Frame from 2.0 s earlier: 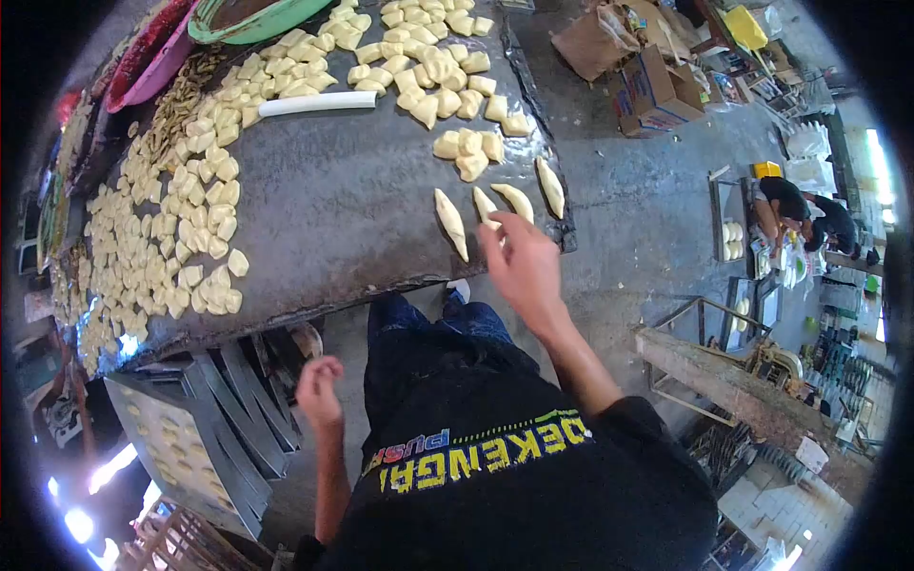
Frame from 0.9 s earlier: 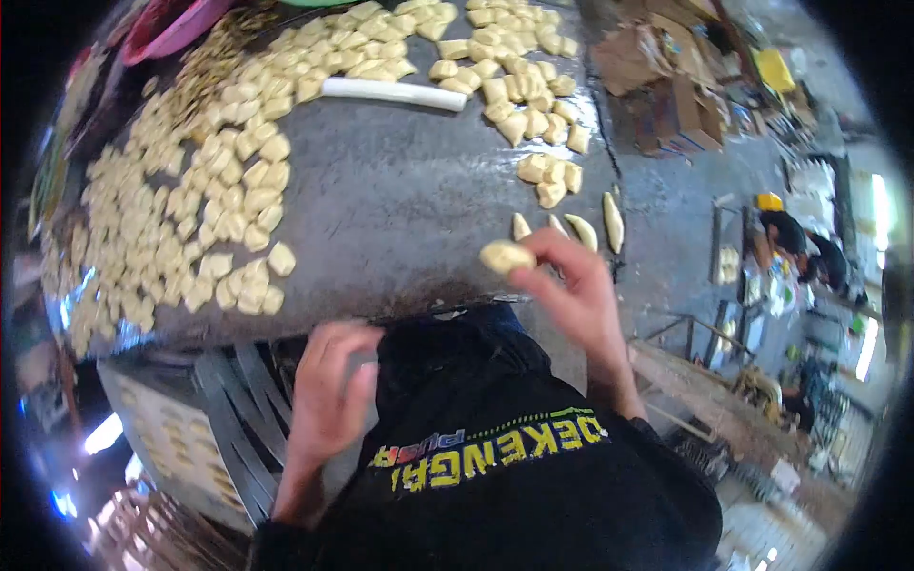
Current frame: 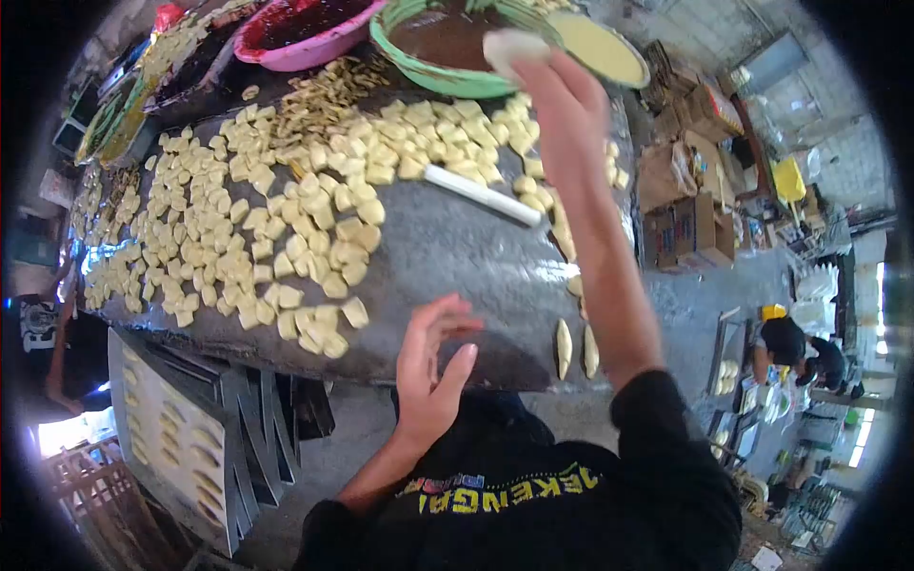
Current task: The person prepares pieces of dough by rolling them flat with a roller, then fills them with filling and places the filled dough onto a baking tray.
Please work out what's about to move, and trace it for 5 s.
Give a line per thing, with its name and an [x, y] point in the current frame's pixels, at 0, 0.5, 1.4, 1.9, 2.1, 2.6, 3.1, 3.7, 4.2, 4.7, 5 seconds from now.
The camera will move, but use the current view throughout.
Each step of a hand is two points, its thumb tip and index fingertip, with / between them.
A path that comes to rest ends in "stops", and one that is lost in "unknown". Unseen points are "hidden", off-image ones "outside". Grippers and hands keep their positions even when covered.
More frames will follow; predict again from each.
pale dough piece: [514, 51] [414, 43] [440, 335] [348, 344] [309, 335] [276, 313] [324, 316] [313, 329] [275, 308] [348, 338] [387, 360]
brownish banana strip: hidden hidden hidden hidden hidden [327, 124] [326, 241] [335, 108] hidden hidden hidden
brownish banana strip: hidden hidden hidden hidden hidden hidden hidden hidden [301, 108] [408, 189] [391, 370]
left hand: [475, 356]/[436, 288] [379, 320]/[381, 304] [431, 339]/[446, 337] [335, 338]/[351, 331] [303, 332]/[320, 322] [282, 315]/[297, 303] [316, 310]/[336, 297] [316, 324]/[331, 318] [280, 307]/[296, 295] [333, 332]/[351, 323] [363, 353]/[383, 341]
right hand: [523, 54]/[503, 54] [405, 37]/[416, 51] [451, 325]/[447, 339] [380, 263]/[382, 258] [331, 144]/[334, 137] [328, 116]/[331, 112] [338, 242]/[332, 227] [339, 113]/[344, 105] [309, 112]/[304, 109] [422, 198]/[422, 190] [408, 376]/[400, 362]

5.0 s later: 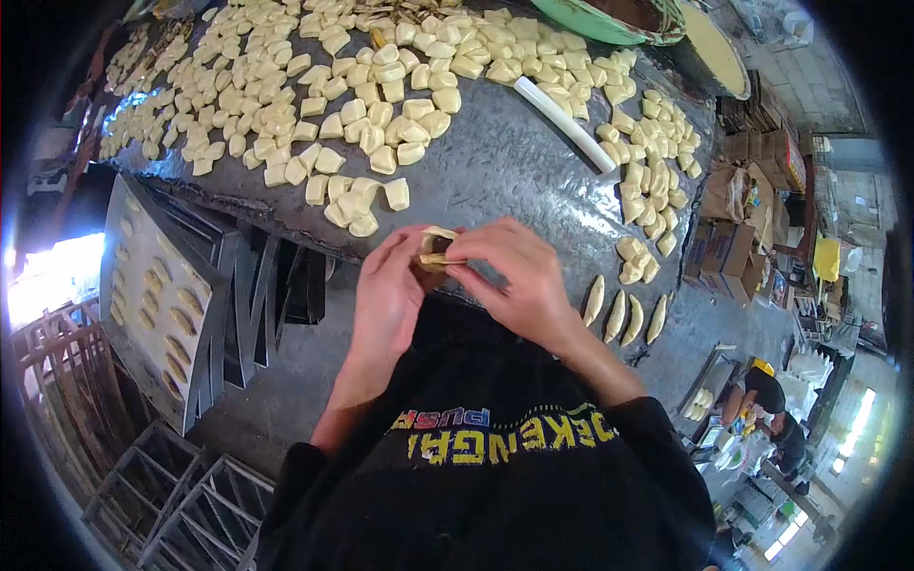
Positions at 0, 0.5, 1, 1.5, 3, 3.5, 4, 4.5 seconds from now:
pale dough piece: [436, 247] [446, 216] [477, 269] [509, 326] [511, 279] [507, 234] [509, 234] [505, 241]
white rolling pin: [566, 126] [566, 126] [566, 126] [566, 126] [566, 126] [566, 126] [566, 126] [508, 220]
brownish banana strip: [438, 258] [449, 216] hidden hidden hidden hidden hidden hidden
left hand: [405, 234]/[430, 227] [429, 198]/[445, 195] [478, 262]/[487, 253] [537, 340]/[534, 321] [506, 278]/[516, 265] [483, 228]/[489, 218] [478, 253]/[485, 210] [457, 246]/[477, 212]
right hand: [454, 271]/[455, 252] [464, 255]/[442, 229] [487, 275]/[496, 256] [544, 342]/[547, 333] [546, 292]/[546, 280] [539, 249]/[546, 234] [549, 242]/[566, 207] [553, 250]/[547, 216]

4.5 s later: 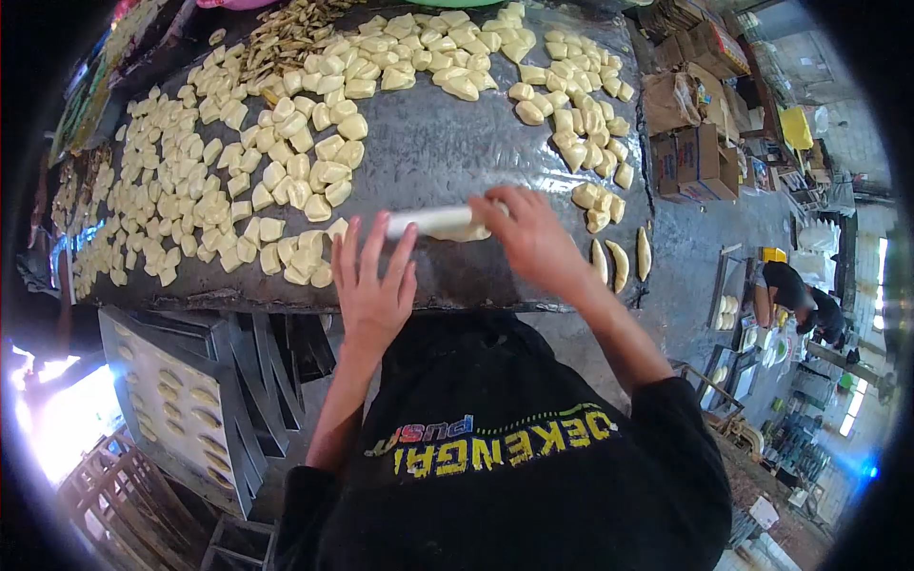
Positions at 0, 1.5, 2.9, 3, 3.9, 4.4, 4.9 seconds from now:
pale dough piece: [463, 234] [463, 234] [463, 234] [463, 234] [455, 225] [448, 172] [450, 190]
white rolling pin: [446, 220] [451, 226] [452, 239] [453, 237] [480, 97] stops
left hand: [406, 264]/[408, 227] [422, 227]/[407, 183] [427, 275]/[432, 251] [428, 275]/[434, 249] [423, 216]/[409, 191] [382, 111]/[361, 80] [362, 383]/[330, 370]
right hand: [501, 231]/[480, 202] [507, 258]/[498, 215] [516, 264]/[500, 239] [520, 264]/[504, 242] [491, 212]/[499, 200] [475, 140]/[472, 124] [461, 199]/[453, 187]

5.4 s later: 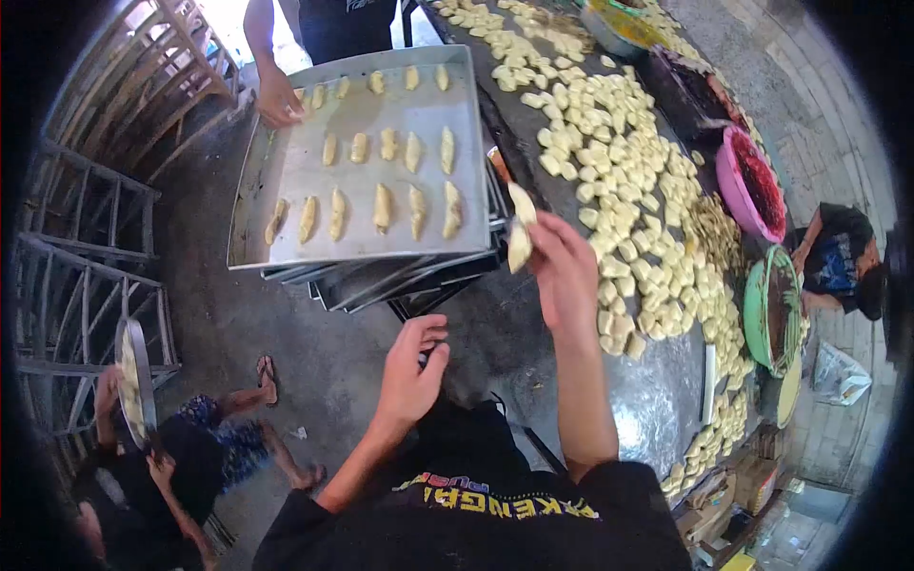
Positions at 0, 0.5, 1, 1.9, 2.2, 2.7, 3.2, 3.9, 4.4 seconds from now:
pale dough piece: [520, 227] [437, 100] hidden hidden [438, 103] stops
tapered filled dough roll: hidden hidden hidden [654, 492] [635, 413] [349, 103] hidden hidden hidden
tapered filled dough roll: hidden hidden hidden [646, 503] [669, 440] [410, 104] hidden hidden hidden
tapered filled dough roll: hidden hidden hidden hidden hidden hidden hidden [653, 513] [667, 539]
left hand: [442, 350]/[443, 324] [331, 268]/[333, 245] [432, 280]/[445, 260] [641, 497]/[641, 492] [628, 427]/[634, 409] [347, 109]/[343, 105] [393, 119]/[378, 109] [649, 520]/[662, 528] [649, 532]/[656, 528]
right hand: [536, 226]/[527, 213] [435, 109]/[447, 105] [536, 250]/[540, 239] [645, 507]/[640, 508] [670, 443]/[672, 434] [406, 103]/[418, 95] [626, 316]/[636, 309] [650, 522]/[658, 525] [672, 548]/[673, 539]

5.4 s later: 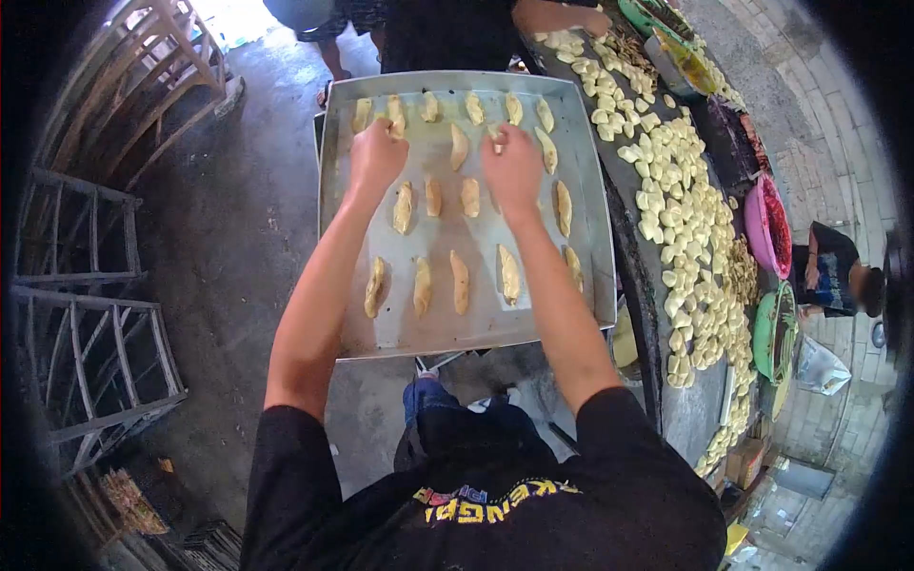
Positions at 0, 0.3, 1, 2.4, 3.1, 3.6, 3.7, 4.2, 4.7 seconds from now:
curved filled dough roll: [393, 130] [413, 126] [719, 362] hidden hidden hidden hidden hidden hidden
pale dough piece: [687, 377] [687, 377] [687, 377] [780, 325] [776, 326] [699, 428] [685, 440] [714, 385] [719, 338]
left hand: [400, 140]/[391, 127] [415, 143]/[413, 134] [663, 429]/[666, 419] [746, 369]/[751, 357] [733, 383]/[737, 377] [705, 419]/[700, 424] [690, 431]/[684, 435] [718, 373]/[717, 376] [718, 323]/[717, 323]
right hand: [486, 140]/[501, 130] [611, 261]/[616, 248] [692, 417]/[694, 414] [782, 325]/[779, 326] [790, 319]/[778, 325] [710, 425]/[699, 422] [692, 439]/[684, 434] [742, 324]/[742, 322] [754, 313]/[756, 306]

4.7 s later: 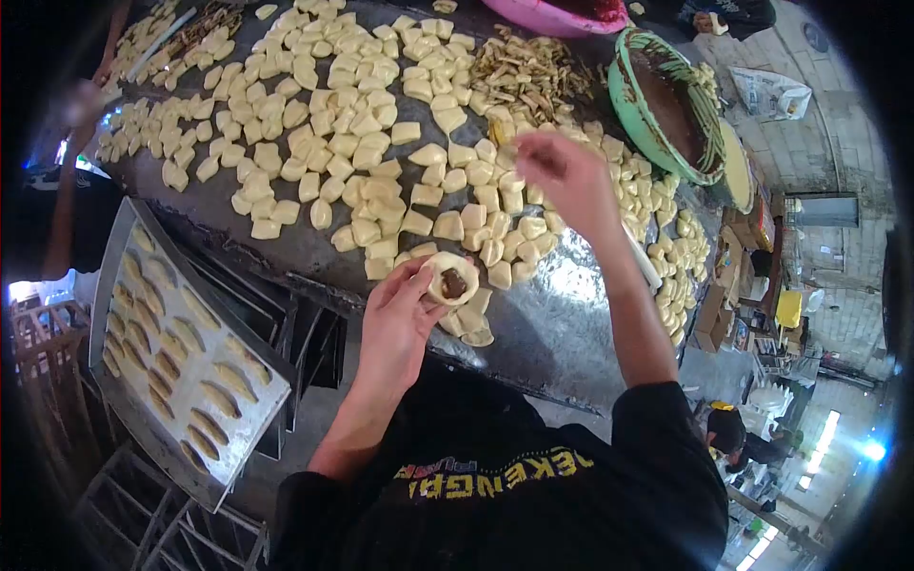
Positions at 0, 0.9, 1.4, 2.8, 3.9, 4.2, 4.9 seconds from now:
white rolling pin: [643, 263] [643, 263] [643, 263] [643, 263] [634, 296] [594, 363] [603, 327]
pale dough piece: [451, 280] [618, 439] [609, 397] [588, 357] stops
left hand: [420, 269]/[437, 255] [624, 445]/[623, 429] [617, 396]/[613, 388] [575, 354]/[582, 348] [566, 376]/[581, 349] [562, 366]/[586, 351] [604, 304]/[610, 265]
right hand: [518, 164]/[517, 144] [625, 444]/[632, 431] [624, 404]/[629, 396] [607, 369]/[612, 362] [639, 326]/[645, 309] [610, 382]/[613, 362] [621, 311]/[643, 285]

